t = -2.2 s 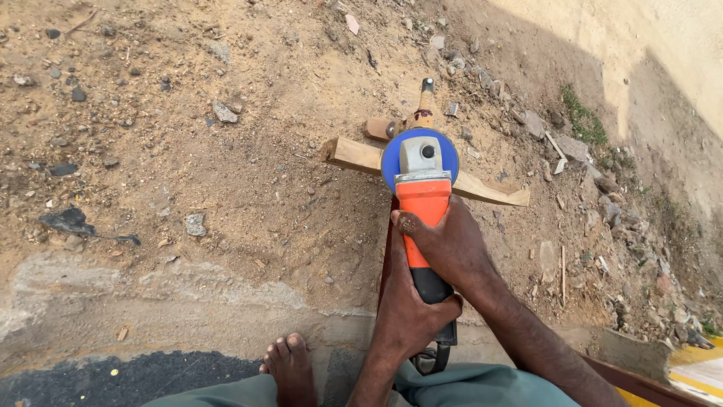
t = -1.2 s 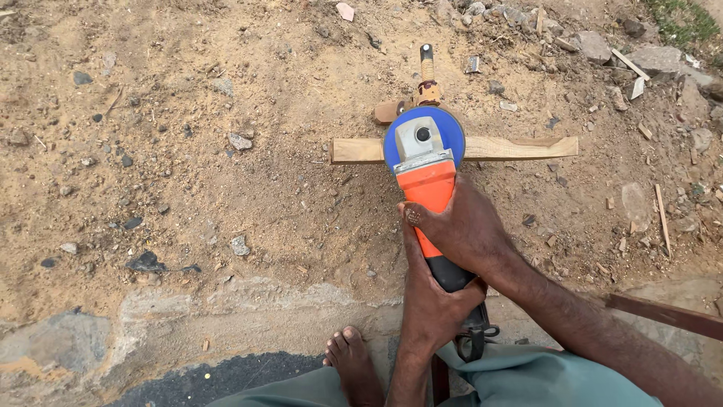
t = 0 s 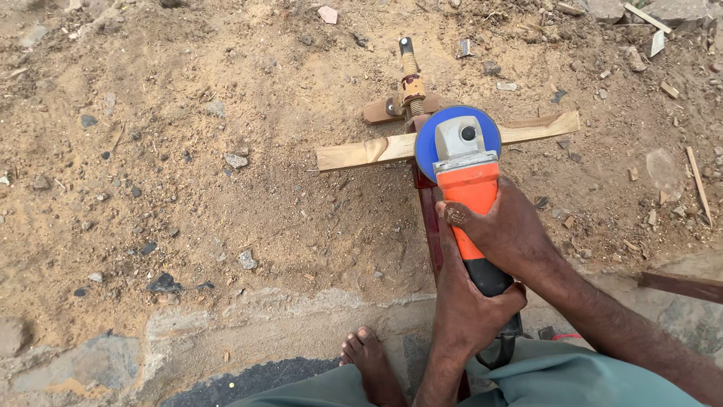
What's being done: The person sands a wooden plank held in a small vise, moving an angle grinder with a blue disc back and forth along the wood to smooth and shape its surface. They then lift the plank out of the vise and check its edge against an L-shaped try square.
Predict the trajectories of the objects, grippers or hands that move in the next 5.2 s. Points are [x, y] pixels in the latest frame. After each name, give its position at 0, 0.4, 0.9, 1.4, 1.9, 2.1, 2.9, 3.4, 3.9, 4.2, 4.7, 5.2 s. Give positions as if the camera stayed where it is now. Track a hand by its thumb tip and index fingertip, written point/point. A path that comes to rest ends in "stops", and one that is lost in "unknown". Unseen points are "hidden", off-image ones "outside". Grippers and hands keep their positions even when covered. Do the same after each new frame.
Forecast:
orange angle grinder with blue disc: [469, 187] [421, 192] [441, 194] [494, 190] [414, 191] [423, 192] [475, 191] [506, 185] [454, 189] [476, 185] [442, 178] [443, 186]
left hand: [518, 284]/[436, 207] [483, 284]/[405, 223] [507, 286]/[415, 222] [551, 277]/[463, 209] [495, 266]/[402, 225] [505, 274]/[409, 230] [551, 273]/[451, 224] [564, 267]/[473, 213] [526, 259]/[426, 214] [540, 265]/[451, 214] [507, 254]/[414, 198] [509, 264]/[412, 217]
right hand: [440, 206]/[449, 190] [397, 220]/[424, 192] [421, 221]/[437, 199] [469, 208]/[473, 195] [404, 218]/[414, 194] [414, 221]/[432, 197] [462, 211]/[466, 191] [487, 202]/[490, 190] [433, 212]/[443, 189] [458, 207]/[465, 195] [421, 201]/[427, 184] [420, 207]/[434, 187]

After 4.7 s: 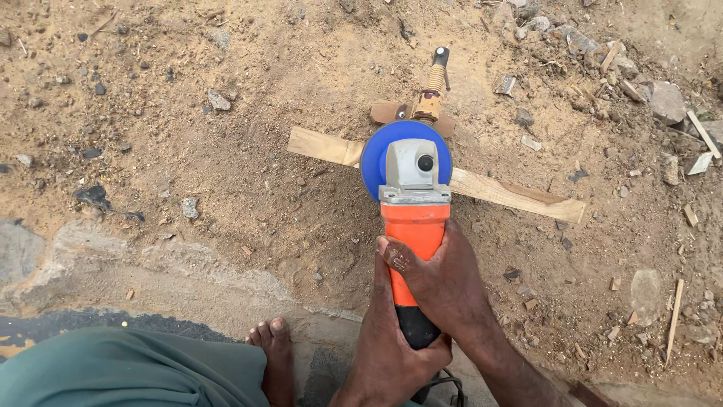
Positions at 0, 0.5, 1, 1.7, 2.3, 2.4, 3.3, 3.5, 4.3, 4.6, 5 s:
orange angle grinder with blue disc: [415, 226] [414, 234] [434, 250] [362, 240] [445, 266] [454, 267] [468, 251] [495, 253] [449, 260] [467, 263] [396, 230]
left hand: [447, 333]/[377, 235] [445, 344]/[372, 250] [460, 359]/[392, 267] [407, 348]/[338, 266] [475, 370]/[409, 275] [479, 370]/[426, 276] [477, 352]/[431, 268] [502, 357]/[452, 266] [474, 362]/[412, 271] [485, 364]/[439, 272] [430, 337]/[362, 252]
right hand: [382, 242]/[399, 225] [380, 247]/[406, 230] [403, 261]/[428, 238] [344, 262]/[375, 235] [420, 277]/[437, 257] [429, 279]/[445, 261] [445, 262]/[453, 248] [470, 263]/[470, 255] [427, 275]/[436, 254] [446, 274]/[455, 255] [374, 251]/[387, 228]

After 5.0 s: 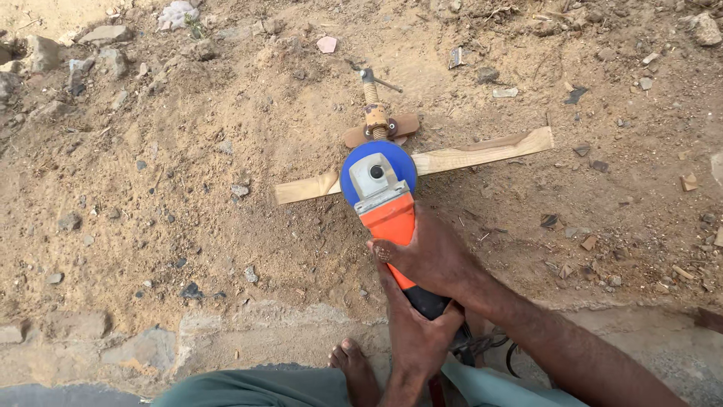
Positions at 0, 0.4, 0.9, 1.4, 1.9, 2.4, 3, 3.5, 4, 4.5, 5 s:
orange angle grinder with blue disc: [391, 220] [395, 222] [433, 222] [472, 216] [384, 232] [471, 213] [441, 218] [477, 217] [445, 233] [430, 237] [481, 227]
left hand: [459, 302]/[375, 251] [462, 304]/[378, 253] [500, 308]/[411, 248] [528, 310]/[441, 240] [458, 309]/[371, 259] [531, 302]/[445, 241] [504, 298]/[419, 245] [524, 309]/[448, 245] [508, 314]/[423, 256] [495, 312]/[413, 258] [533, 315]/[452, 248]
right hand: [373, 245]/[386, 222] [373, 249]/[404, 216] [410, 245]/[428, 217] [446, 236]/[462, 214] [366, 256]/[387, 226] [451, 235]/[467, 220] [422, 239]/[435, 217] [452, 236]/[466, 218] [423, 254]/[437, 232] [405, 259]/[422, 229] [458, 245]/[469, 229]

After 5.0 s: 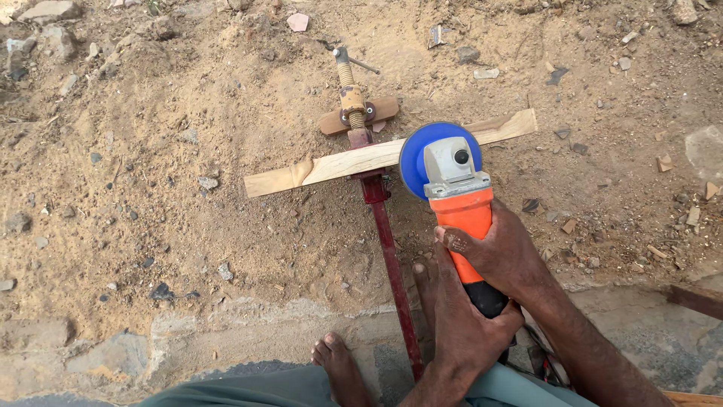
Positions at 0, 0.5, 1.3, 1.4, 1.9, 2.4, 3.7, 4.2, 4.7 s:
orange angle grinder with blue disc: [463, 214] [404, 215] [468, 203] [458, 202] [405, 214] [449, 205] [473, 193] [469, 207] [434, 201]
left hand: [516, 301]/[434, 236] [470, 297]/[382, 244] [522, 296]/[439, 225] [514, 297]/[428, 229] [473, 295]/[388, 245] [520, 291]/[428, 232] [536, 276]/[445, 216] [534, 292]/[443, 232] [502, 285]/[408, 225]
right hand: [440, 234]/[451, 216] [385, 238]/[398, 204] [446, 224]/[458, 200] [435, 224]/[452, 198] [387, 239]/[405, 209] [430, 229]/[445, 206] [454, 214]/[465, 192] [450, 229]/[465, 202] [415, 225]/[424, 200]

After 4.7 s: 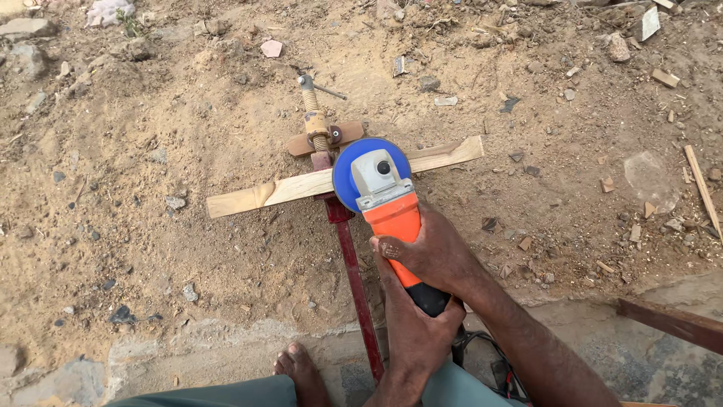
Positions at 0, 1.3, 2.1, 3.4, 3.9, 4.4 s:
orange angle grinder with blue disc: [395, 222] [372, 228] [480, 202] [469, 192] [366, 223] [418, 225]
left hand: [459, 302]/[371, 245] [446, 300]/[357, 255] [541, 295]/[451, 226] [530, 278]/[444, 219] [437, 300]/[349, 249] [478, 310]/[394, 253]
right hand: [375, 245]/[387, 221] [356, 251]/[368, 212] [460, 225]/[481, 199] [451, 211]/[464, 197] [346, 250]/[361, 230] [399, 248]/[410, 225]

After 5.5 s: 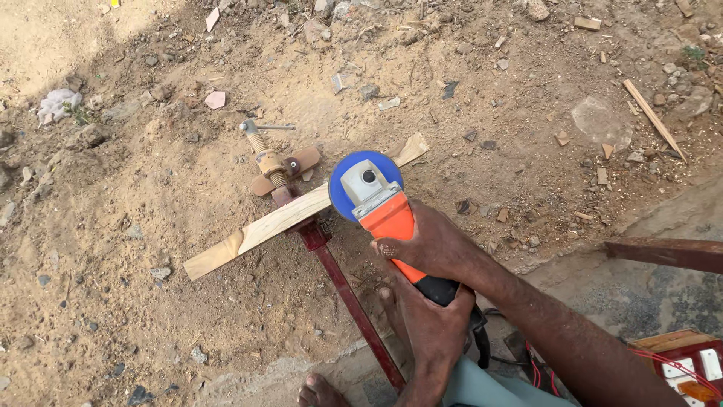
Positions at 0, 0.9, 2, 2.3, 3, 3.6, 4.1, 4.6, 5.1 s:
orange angle grinder with blue disc: [391, 222] [348, 240] [360, 229] [372, 230] [441, 188] [434, 181] [376, 217] [441, 178] [473, 163]
left hand: [470, 284]/[376, 250] [433, 289]/[337, 265] [448, 285]/[345, 259] [453, 289]/[353, 258] [526, 252]/[423, 217] [512, 261]/[415, 215] [456, 277]/[359, 246] [517, 248]/[420, 205] [555, 242]/[454, 192]
right hand: [377, 248]/[390, 215] [336, 267]/[344, 233] [347, 258]/[357, 219] [356, 259]/[366, 225] [430, 215]/[439, 189] [419, 208]/[428, 184] [360, 243]/[371, 215] [430, 202]/[445, 179] [457, 190]/[477, 162]

